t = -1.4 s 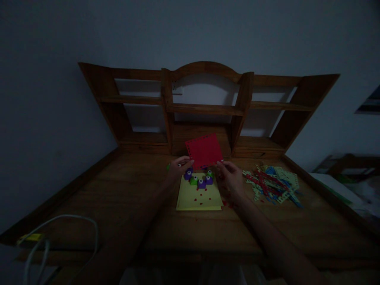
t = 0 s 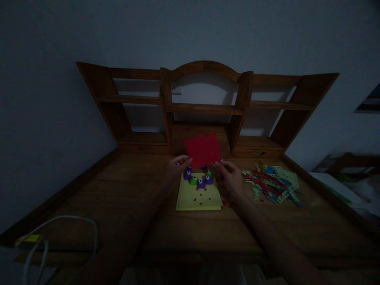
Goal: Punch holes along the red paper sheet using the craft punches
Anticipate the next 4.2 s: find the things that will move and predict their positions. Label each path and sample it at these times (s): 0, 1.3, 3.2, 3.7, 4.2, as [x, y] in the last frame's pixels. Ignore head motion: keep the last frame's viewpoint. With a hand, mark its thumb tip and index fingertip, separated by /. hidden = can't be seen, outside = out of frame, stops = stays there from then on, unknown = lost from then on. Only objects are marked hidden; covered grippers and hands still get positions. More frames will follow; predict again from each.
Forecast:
red paper sheet: [203, 150] [202, 150] [207, 163] [207, 163] [203, 171]
left hand: [192, 160]/[191, 161] [191, 159]/[190, 160] [183, 151]/[188, 164] [185, 153]/[189, 164] [189, 157]/[190, 163]
right hand: [218, 164]/[217, 164] [217, 164]/[216, 165] [216, 165]/[214, 165] [215, 164]/[213, 163] [211, 169]/[213, 174]

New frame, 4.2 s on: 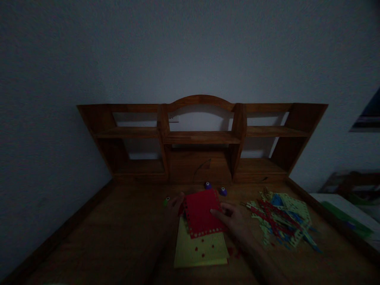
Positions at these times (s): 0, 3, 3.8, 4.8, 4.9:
red paper sheet: [204, 212] [209, 199] [206, 202] [204, 206] [203, 207]
left hand: [188, 194]/[189, 200] [184, 197]/[185, 193] [184, 201]/[184, 192] stops

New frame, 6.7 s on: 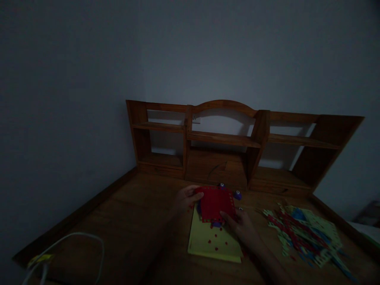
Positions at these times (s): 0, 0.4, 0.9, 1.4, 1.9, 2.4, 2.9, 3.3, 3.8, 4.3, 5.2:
red paper sheet: [217, 203] [219, 202] [222, 200] [222, 200] [219, 200] [221, 197] [224, 193] [224, 195] [225, 195] [228, 190] [235, 188]
red craft punch: [198, 192] [198, 191] [193, 187] [193, 189] [187, 197] [191, 199] [194, 197] [195, 199] [196, 199] [192, 194] [193, 200]
left hand: [203, 195]/[202, 189] [203, 193]/[203, 187] [193, 184]/[194, 182] [193, 185]/[195, 185] [191, 185]/[189, 200] [198, 189]/[194, 199] [203, 195]/[202, 195] [206, 203]/[205, 198] [208, 201]/[205, 204] [194, 185]/[199, 186] [199, 199]/[200, 200]
right hand: [223, 212]/[224, 222] [225, 209]/[226, 218] [228, 208]/[228, 215] [227, 207]/[228, 215] [226, 209]/[225, 212] [231, 203]/[232, 202] [235, 201]/[235, 201] [236, 200]/[236, 202] [238, 200]/[238, 204] [235, 202]/[236, 206] [241, 199]/[242, 206]

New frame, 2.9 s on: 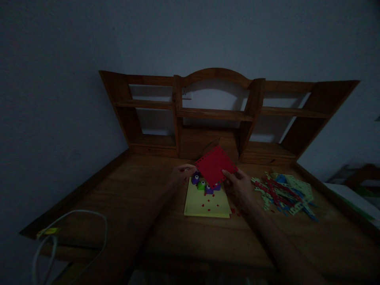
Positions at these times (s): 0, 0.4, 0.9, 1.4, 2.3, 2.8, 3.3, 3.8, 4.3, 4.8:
red paper sheet: [216, 165] [215, 167] [217, 167] [219, 163] [226, 161] [244, 158] [241, 153] [238, 163] [239, 163] [245, 161]
green craft punch: hidden hidden hidden hidden hidden [218, 180] [218, 180] [218, 180] [207, 167] [213, 166]
left hand: [195, 169]/[196, 170] [199, 175]/[199, 171] [200, 173]/[198, 176] [187, 160]/[192, 162] [193, 173]/[194, 174] [192, 169]/[195, 170] [222, 180]/[215, 173] [221, 182]/[221, 178] [208, 159]/[210, 161] [216, 164]/[215, 157]
right hand: [226, 171]/[226, 172] [227, 171]/[226, 172] [228, 170]/[228, 174] [226, 172]/[227, 176] [231, 170]/[232, 175] [245, 167]/[245, 172] [243, 162]/[244, 168] [243, 173]/[244, 180] [244, 172]/[245, 179] [249, 170]/[250, 178]

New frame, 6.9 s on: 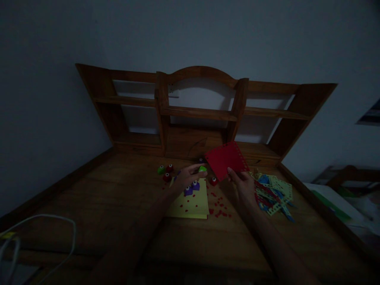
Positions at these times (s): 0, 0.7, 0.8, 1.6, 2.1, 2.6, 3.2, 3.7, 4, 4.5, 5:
red paper sheet: [226, 161] [224, 162] [224, 162] [221, 163] [219, 165] [218, 165] [217, 167] [217, 168] [217, 168] [216, 166] [220, 167]
right hand: [230, 169]/[231, 177] [227, 170]/[228, 177] [227, 170]/[228, 178] [224, 171]/[226, 179] [223, 173]/[224, 180] [222, 173]/[224, 180] [222, 174]/[223, 181] [221, 174]/[223, 180] [220, 175]/[222, 181] [218, 178]/[220, 185] unknown

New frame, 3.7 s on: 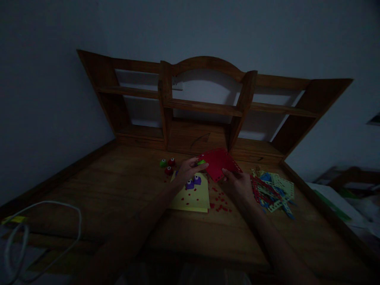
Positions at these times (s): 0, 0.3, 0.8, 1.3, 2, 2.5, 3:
left hand: [208, 165]/[208, 162] [208, 165]/[206, 163] [207, 164]/[205, 163] [209, 167]/[209, 167] [201, 157]/[202, 160] [199, 155]/[201, 160] [205, 161]/[205, 162]

